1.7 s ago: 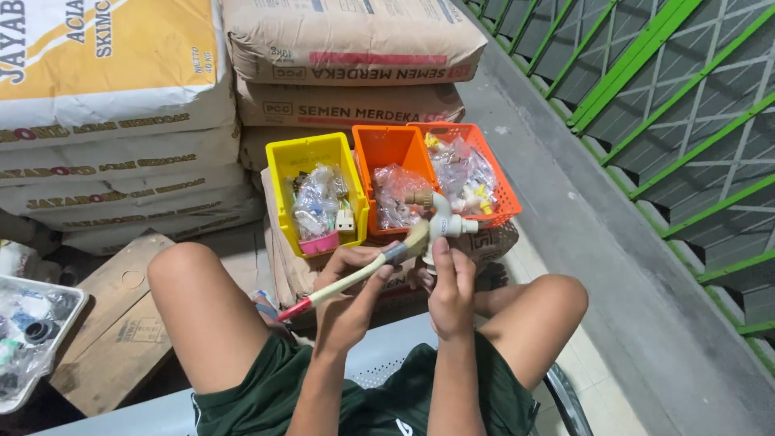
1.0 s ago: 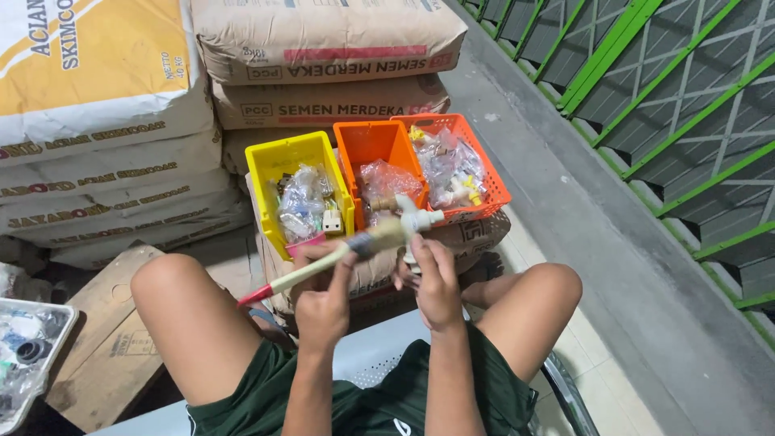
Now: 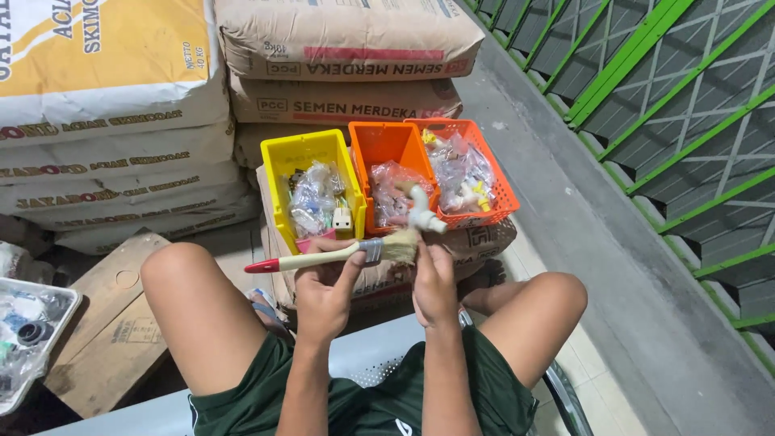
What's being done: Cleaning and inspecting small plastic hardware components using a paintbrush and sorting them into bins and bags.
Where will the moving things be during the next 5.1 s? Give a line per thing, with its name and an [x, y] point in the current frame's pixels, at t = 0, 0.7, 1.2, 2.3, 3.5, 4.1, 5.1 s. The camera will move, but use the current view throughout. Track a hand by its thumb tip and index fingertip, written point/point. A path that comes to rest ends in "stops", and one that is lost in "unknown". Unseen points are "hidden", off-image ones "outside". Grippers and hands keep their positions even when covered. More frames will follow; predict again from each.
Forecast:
paintbrush with cream handle and red tip: [335, 256] [345, 243] [351, 244] [476, 248] [451, 134] [426, 150] [428, 153]
white plastic faucet with tan nozzle: [420, 214] [364, 259] [352, 230] [361, 225] [376, 161] [362, 160] [373, 154]
left hand: [358, 249]/[351, 244] [340, 235]/[356, 213] [353, 242]/[363, 238] [351, 215]/[370, 198] [376, 144]/[390, 140] [360, 137]/[379, 137] [365, 141]/[387, 144]
right hand: [420, 235]/[400, 247] [357, 267]/[359, 251] [374, 244]/[379, 235] [466, 257]/[462, 192] [426, 137]/[416, 152] [398, 149]/[392, 142] [397, 150]/[387, 143]

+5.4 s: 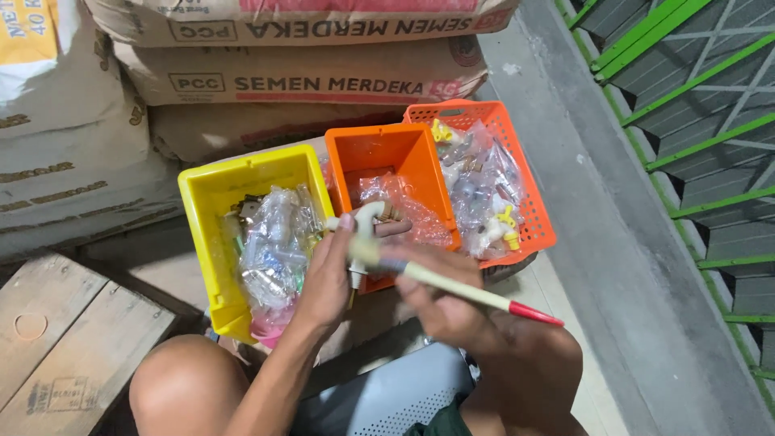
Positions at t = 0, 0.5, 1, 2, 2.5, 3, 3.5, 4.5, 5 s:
paintbrush with cream handle and red tip: [454, 286] [472, 268] [471, 275] [465, 260] [474, 246] [491, 243] [487, 226] [475, 250] [479, 246]
white plastic faucet with tan nozzle: [363, 230] [369, 236] [370, 234] [364, 228] [367, 223] [377, 244] [408, 246] [358, 224] [347, 219]
left hand: [365, 207]/[397, 216] [352, 211]/[393, 244] [361, 227]/[391, 252] [336, 221]/[377, 204] [342, 226]/[370, 201] [408, 263]/[395, 227] [413, 248]/[389, 212] [350, 214]/[393, 211] [347, 219]/[378, 204]
right hand: [400, 270]/[385, 249] [425, 254]/[413, 229] [414, 267]/[397, 247] [413, 247]/[397, 226] [429, 236]/[415, 210] [446, 230]/[433, 208] [455, 209]/[446, 183] [429, 238]/[409, 218] [430, 239]/[412, 214]

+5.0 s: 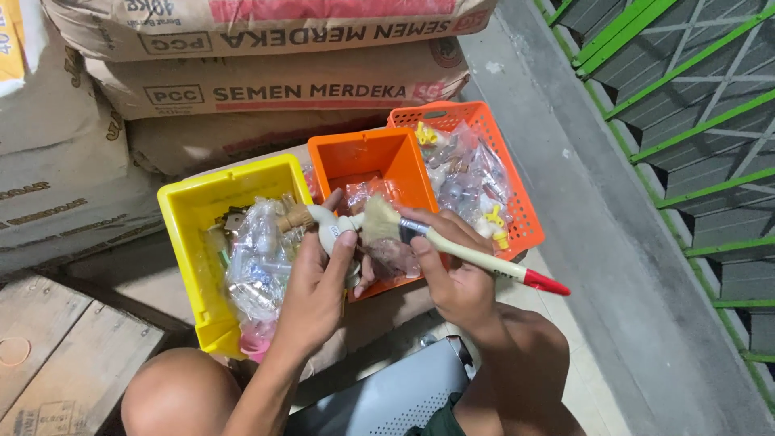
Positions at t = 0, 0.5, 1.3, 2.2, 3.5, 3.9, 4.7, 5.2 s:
paintbrush with cream handle and red tip: [464, 252] [455, 269] [435, 277] [441, 271] [470, 272] [456, 270] [510, 218] [376, 236]
white plastic faucet with tan nozzle: [332, 229] [337, 225] [324, 228] [351, 240] [371, 260] [356, 242] [326, 225] [294, 209]
left hand: [331, 229]/[363, 212] [331, 232]/[360, 225] [316, 218]/[336, 220] [359, 242]/[352, 202] [361, 243]/[398, 258] [324, 233]/[374, 229] [333, 232]/[346, 222] [294, 224]/[304, 232]
right hand: [415, 246]/[396, 222] [400, 266]/[386, 239] [389, 266]/[375, 242] [405, 249]/[392, 221] [427, 249]/[410, 229] [408, 262]/[393, 242] [453, 207]/[451, 192] [376, 245]/[391, 240]

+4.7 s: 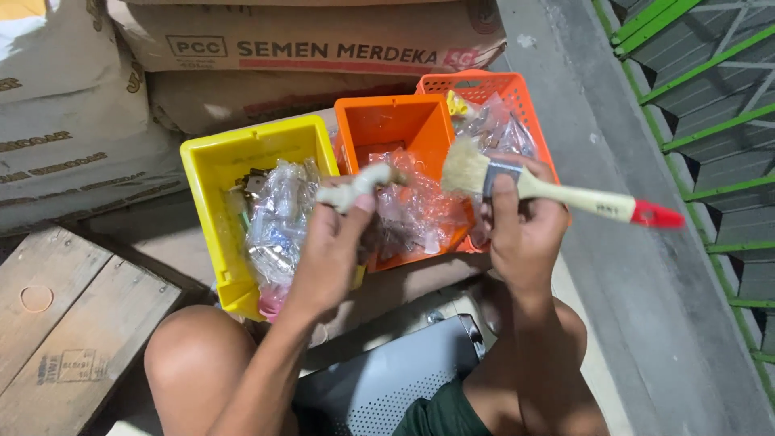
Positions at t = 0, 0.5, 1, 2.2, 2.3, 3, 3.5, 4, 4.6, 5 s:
paintbrush with cream handle and red tip: [557, 194] [405, 208] [432, 174] stops
white plastic faucet with tan nozzle: [354, 190] [322, 171] [343, 176] [375, 191] [386, 210] [449, 215] [522, 190] [459, 226] [481, 205] [456, 228]
small clear plastic bag: [415, 212] [415, 212] [415, 212] [492, 196] [503, 190] [435, 244] [420, 228] [418, 226] [403, 192] [397, 187]
left hand: [361, 198]/[374, 189] [322, 187]/[331, 196] [346, 199]/[350, 178] [367, 201]/[382, 186] [387, 210]/[410, 199] [442, 252]/[438, 213] [386, 206]/[415, 192] [402, 227]/[431, 196] [380, 201]/[368, 195] [381, 207]/[374, 198]
right hand: [490, 179]/[488, 164] [400, 216]/[415, 212] [446, 218]/[451, 175] [499, 196]/[500, 197] [526, 185]/[521, 186] [462, 216]/[441, 204] [537, 184]/[525, 151] [427, 230]/[436, 208] [469, 228]/[479, 163] [442, 239]/[454, 221]

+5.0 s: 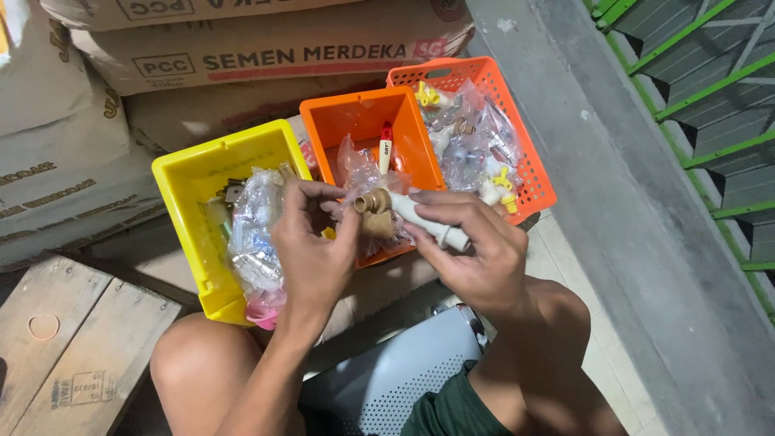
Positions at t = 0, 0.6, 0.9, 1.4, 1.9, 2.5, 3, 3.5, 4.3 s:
white plastic faucet with tan nozzle: [418, 216] [413, 231] [422, 221] [425, 200] [392, 206] [369, 193] [383, 196] [389, 212] [384, 211]
small clear plastic bag: [360, 182] [364, 183] [379, 177] [378, 187] [398, 220] [387, 217] [386, 214] [390, 220] [393, 223]
left hand: [347, 204]/[338, 196] [385, 207]/[377, 207] [374, 203]/[380, 204] [380, 204]/[379, 196] [369, 209]/[380, 196] [352, 199]/[356, 189] [358, 197]/[359, 191] [371, 200]/[372, 193] [372, 201]/[368, 202]
right hand: [406, 228]/[413, 208] [396, 223]/[394, 211] [397, 213]/[401, 182] [410, 221]/[412, 191] [401, 230]/[398, 178] [392, 208]/[383, 180] [401, 199]/[400, 175] [408, 194]/[405, 184] [398, 208]/[399, 201]

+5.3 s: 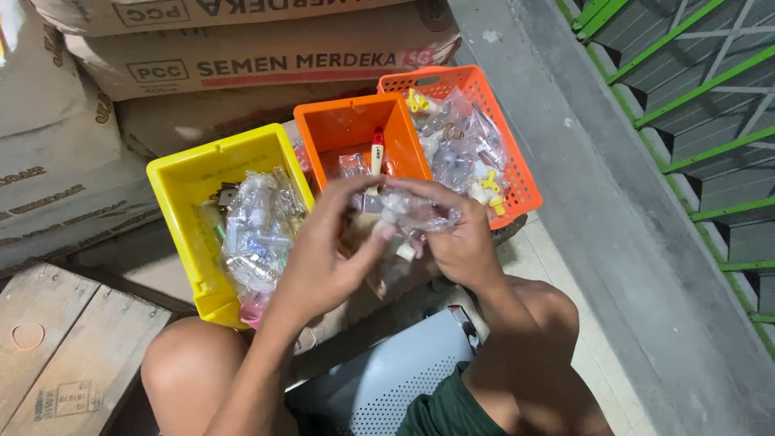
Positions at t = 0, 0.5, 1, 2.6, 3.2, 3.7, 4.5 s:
white plastic faucet with tan nozzle: [390, 224] [383, 216] [394, 227] [390, 220] [376, 259] [381, 265] [362, 251]
small clear plastic bag: [406, 228] [390, 224] [397, 230] [387, 227] [380, 260] [380, 267] [360, 256]
left hand: [385, 232]/[378, 182] [387, 221]/[382, 188] [396, 232]/[393, 199] [367, 399]/[319, 326] [360, 241]/[364, 246] [369, 241]/[372, 254] [344, 227]/[343, 242]
right hand: [397, 209]/[380, 187] [440, 204]/[397, 188] [429, 210]/[421, 200] [430, 192]/[434, 190] [427, 233]/[419, 231] [424, 239]/[425, 228] [395, 250]/[389, 224]

